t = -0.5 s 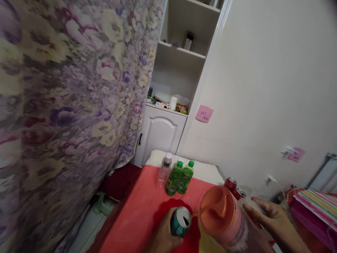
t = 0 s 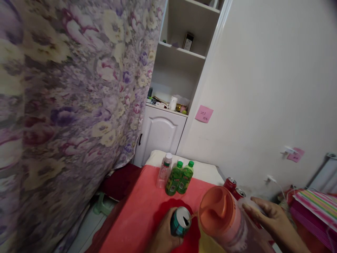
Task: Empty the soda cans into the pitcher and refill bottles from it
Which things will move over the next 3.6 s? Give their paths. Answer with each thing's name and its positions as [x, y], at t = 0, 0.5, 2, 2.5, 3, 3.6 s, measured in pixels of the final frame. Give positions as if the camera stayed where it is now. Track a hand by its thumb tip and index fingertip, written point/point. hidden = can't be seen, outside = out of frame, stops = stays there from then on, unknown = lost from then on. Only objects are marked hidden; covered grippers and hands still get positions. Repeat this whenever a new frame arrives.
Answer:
teal soda can: hidden [180, 222] [180, 222] [181, 222] [180, 220] [176, 211]
clear pitcher with orange lid: [230, 223] [229, 224] [227, 225] [223, 226] [215, 228] [224, 229]
right hand: [243, 203]/[248, 218] [242, 203]/[252, 220] [240, 203]/[254, 218] [236, 207]/[240, 219] [233, 214]/[234, 226] [248, 215]/[248, 230]

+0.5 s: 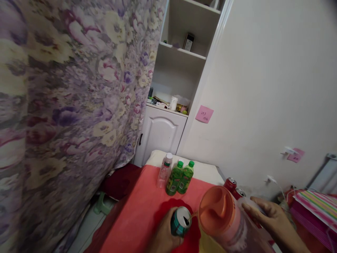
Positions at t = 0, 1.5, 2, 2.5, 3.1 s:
teal soda can: [181, 221] [181, 221] [181, 222] [180, 219] [176, 211]
clear pitcher with orange lid: [230, 223] [228, 225] [223, 226] [216, 228] [224, 229]
left hand: [183, 238]/[183, 212] [180, 242]/[183, 213] [180, 242]/[184, 212] [185, 240]/[186, 209] [179, 229]/[178, 202]
right hand: [242, 202]/[252, 220] [240, 203]/[254, 218] [237, 207]/[241, 219] [233, 213]/[235, 225] [248, 215]/[248, 230]

